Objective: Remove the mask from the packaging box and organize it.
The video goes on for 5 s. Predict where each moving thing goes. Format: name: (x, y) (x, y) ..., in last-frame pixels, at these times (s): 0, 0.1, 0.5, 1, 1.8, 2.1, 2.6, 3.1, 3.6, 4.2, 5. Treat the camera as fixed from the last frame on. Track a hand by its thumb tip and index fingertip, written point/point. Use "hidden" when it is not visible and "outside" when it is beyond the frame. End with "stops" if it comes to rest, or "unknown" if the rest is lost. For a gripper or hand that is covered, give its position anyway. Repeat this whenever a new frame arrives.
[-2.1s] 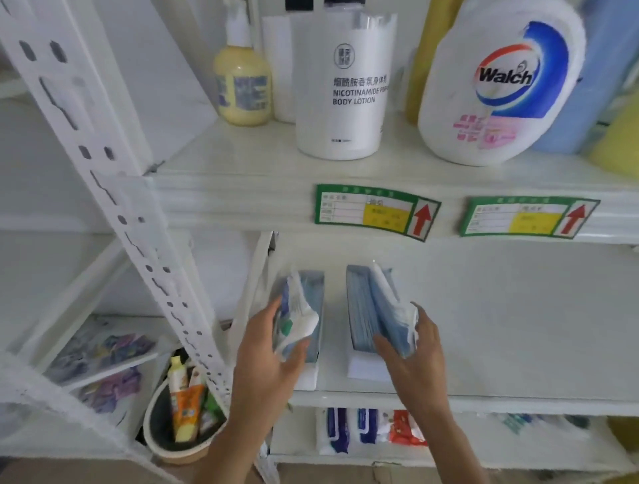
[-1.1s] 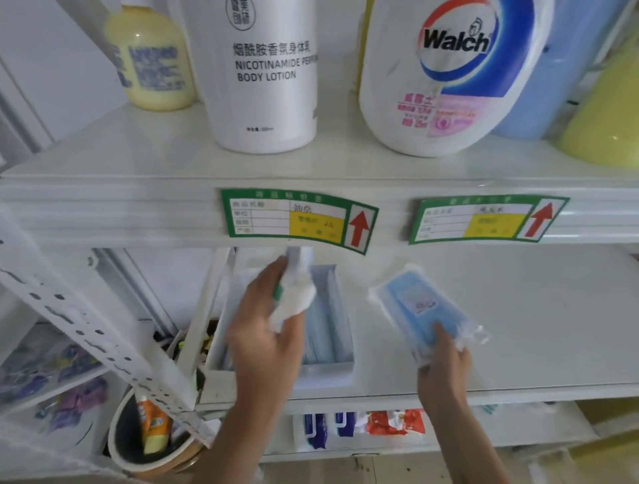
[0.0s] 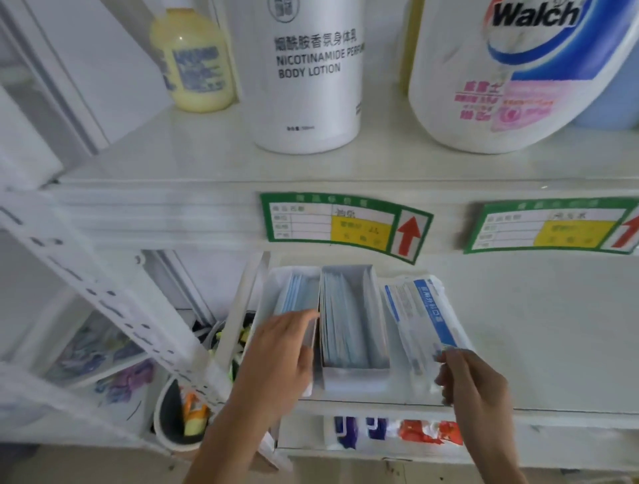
white open mask box: (289, 321) (287, 325) (279, 330) (287, 333) (291, 339) (290, 340) (290, 340) (290, 342) stops
left hand: (304, 341)/(318, 311) (304, 351)/(314, 332) (297, 351)/(296, 350) (285, 355)/(299, 318) (308, 363)/(315, 317) (300, 343)/(296, 333) (285, 349)/(294, 316) (285, 362)/(298, 352) (291, 353)/(299, 352) stops
right hand: (450, 356)/(432, 368) (404, 345)/(390, 360) (310, 366)/(299, 348) (321, 367)/(321, 368) (336, 366)/(333, 358) (338, 371)/(335, 354) (351, 346)/(355, 331) (365, 340)/(369, 326) (366, 344)/(370, 330) (384, 315)/(367, 311) (365, 336)/(373, 346)

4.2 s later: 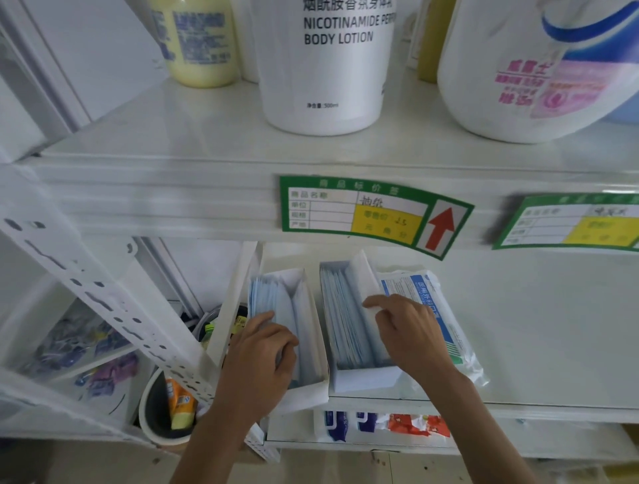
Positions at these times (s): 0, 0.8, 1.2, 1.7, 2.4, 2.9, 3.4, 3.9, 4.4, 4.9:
white open mask box: (290, 337) (290, 338) (288, 339) (289, 338) (276, 338) (275, 340) (277, 340) (276, 343) stops
white wrapped face mask: (367, 291) (368, 300) (384, 298) (402, 291) (284, 303) (280, 305) (276, 303) hidden hidden hidden
blue wrapped face masks: hidden hidden hidden hidden hidden hidden hidden (265, 311) (280, 323) (282, 330)
left hand: (289, 346)/(295, 348) (292, 350)/(298, 348) (289, 349)/(297, 348) (293, 358)/(295, 341) (284, 357)/(283, 348) (288, 364)/(281, 347) (284, 361)/(273, 317) (272, 362)/(268, 336) (265, 369)/(266, 364) (248, 374)/(262, 363)
right hand: (384, 310)/(366, 306) (363, 331)/(371, 341) (373, 316)/(367, 328) (412, 280)/(400, 264) (289, 339)/(283, 340) (273, 344)/(284, 274) (274, 336)/(278, 290) (277, 342)/(278, 334) (288, 339)/(280, 324) (293, 344)/(286, 311)

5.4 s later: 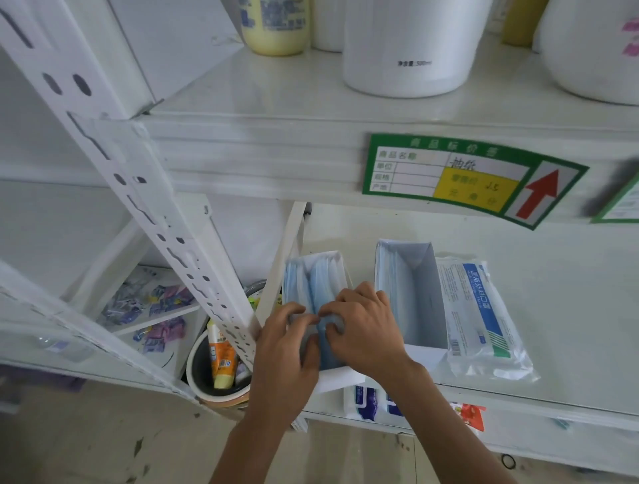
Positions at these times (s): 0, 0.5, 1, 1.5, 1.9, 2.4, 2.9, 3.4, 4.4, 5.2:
white open mask box: (319, 321) (327, 318) (322, 312) (322, 312) (322, 312) (325, 307) (318, 310) stops
blue wrapped face masks: (323, 299) (410, 278) (412, 273) (421, 263) (418, 265) (413, 269) hidden hidden hidden hidden
left hand: (313, 338)/(317, 323) (327, 327)/(334, 310) (423, 338)/(409, 328) (423, 346)/(413, 322) (424, 341)/(416, 329) (366, 347)/(368, 317) (407, 327)/(391, 321) (383, 326)/(400, 310) (405, 320)/(402, 309) (390, 323)/(405, 300)
right hand: (327, 321)/(320, 311) (430, 275)/(423, 256) (431, 297)/(414, 282) (417, 298)/(415, 277) (417, 292)/(419, 266) (401, 322)/(391, 290) (410, 324)/(417, 291) (425, 327)/(402, 302) (420, 329)/(406, 319) (403, 322)/(401, 290)

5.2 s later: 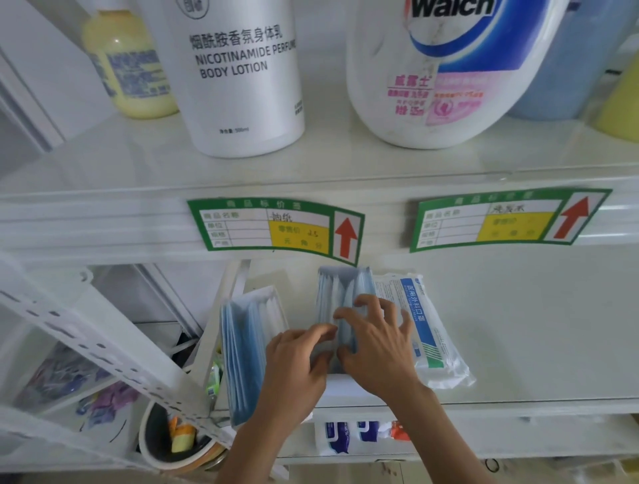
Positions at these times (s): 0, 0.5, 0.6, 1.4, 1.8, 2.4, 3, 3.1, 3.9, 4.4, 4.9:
white open mask box: (255, 351) (255, 351) (255, 351) (255, 351) (255, 351) (251, 360) (251, 363) (252, 364) (248, 356) stops
white wrapped face mask: (336, 304) (336, 304) (336, 304) (339, 310) (348, 308) (361, 297) (269, 349) (267, 351) (249, 322) hidden hidden
left hand: (325, 353)/(337, 327) (318, 355)/(337, 321) (318, 355)/(336, 316) (318, 353)/(326, 310) (303, 348)/(323, 330) (260, 385)/(255, 398) (244, 401)/(246, 372) (243, 399)/(246, 368) (243, 393)/(255, 376) (275, 383)/(292, 362) (322, 361)/(307, 308)
right hand: (340, 349)/(336, 316) (341, 330)/(346, 327) (340, 335)/(340, 330) (341, 309)/(349, 299) (339, 305)/(348, 306) (373, 279)/(365, 260) (282, 324)/(276, 309) (271, 325)/(267, 312) (249, 351)/(249, 330) (319, 340)/(315, 323) (315, 331)/(330, 300)

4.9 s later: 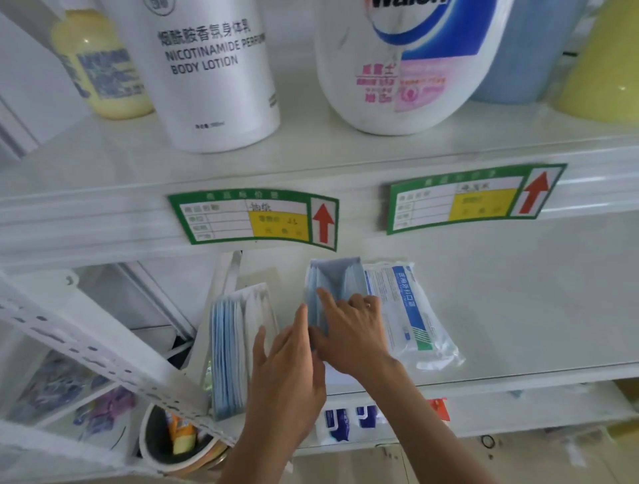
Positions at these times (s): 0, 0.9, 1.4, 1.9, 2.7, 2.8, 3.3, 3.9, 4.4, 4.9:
bunch of blue face masks: (324, 294) (334, 298) (344, 302) (342, 304) (399, 279) (401, 281) (370, 288) (311, 295) (326, 298) (406, 275)
left hand: (316, 350)/(299, 300) (311, 363)/(329, 323) (348, 350)/(343, 349) (335, 348)/(324, 344) (336, 343)/(325, 336) (336, 334)/(329, 346) (261, 371)/(257, 350) (249, 394)/(244, 377) (228, 381)/(231, 346) (328, 349)/(332, 322)
right hand: (309, 322)/(322, 292) (325, 299)/(340, 314) (339, 293)/(354, 316) (357, 295)/(365, 311) (427, 266)/(417, 282) (430, 266)/(421, 282) (400, 261)/(389, 279) (339, 271)/(331, 289) (356, 277)/(348, 293) (435, 264)/(423, 281)

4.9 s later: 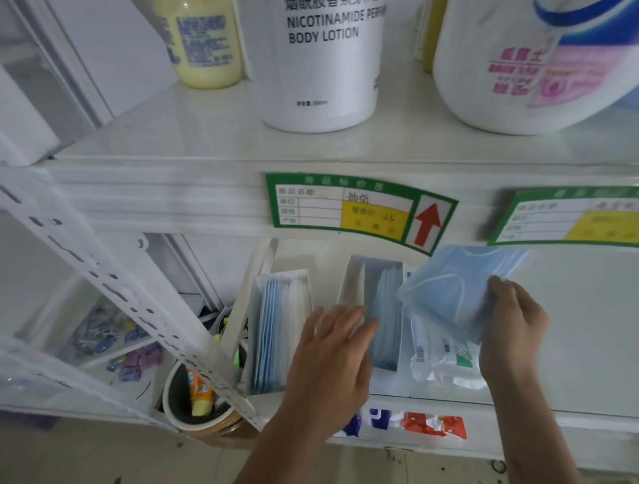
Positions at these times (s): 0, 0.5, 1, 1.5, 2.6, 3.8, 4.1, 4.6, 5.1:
white open mask box: (281, 334) (281, 334) (281, 334) (294, 340) (298, 345) (293, 333) stops
bunch of blue face masks: (459, 286) (385, 305) (370, 298) (367, 302) stops
white wrapped face mask: (357, 289) (349, 287) (341, 284) (246, 328) (261, 313) (282, 308) (283, 305) (281, 299) (297, 292)
left hand: (366, 349)/(372, 322) (351, 344)/(358, 332) (354, 327)/(360, 317) (243, 382)/(262, 364) (238, 355)/(252, 328) (273, 332)/(275, 287) (270, 332)/(278, 294) (265, 336)/(271, 295) (301, 318)/(305, 297)
right hand: (493, 279)/(479, 295) (393, 275)/(411, 283) (360, 290)/(363, 298) (308, 348)/(307, 349) (267, 347)/(279, 313) (269, 338)/(306, 276) (281, 321)/(318, 265) (277, 342)/(290, 329) (298, 346)/(298, 342)

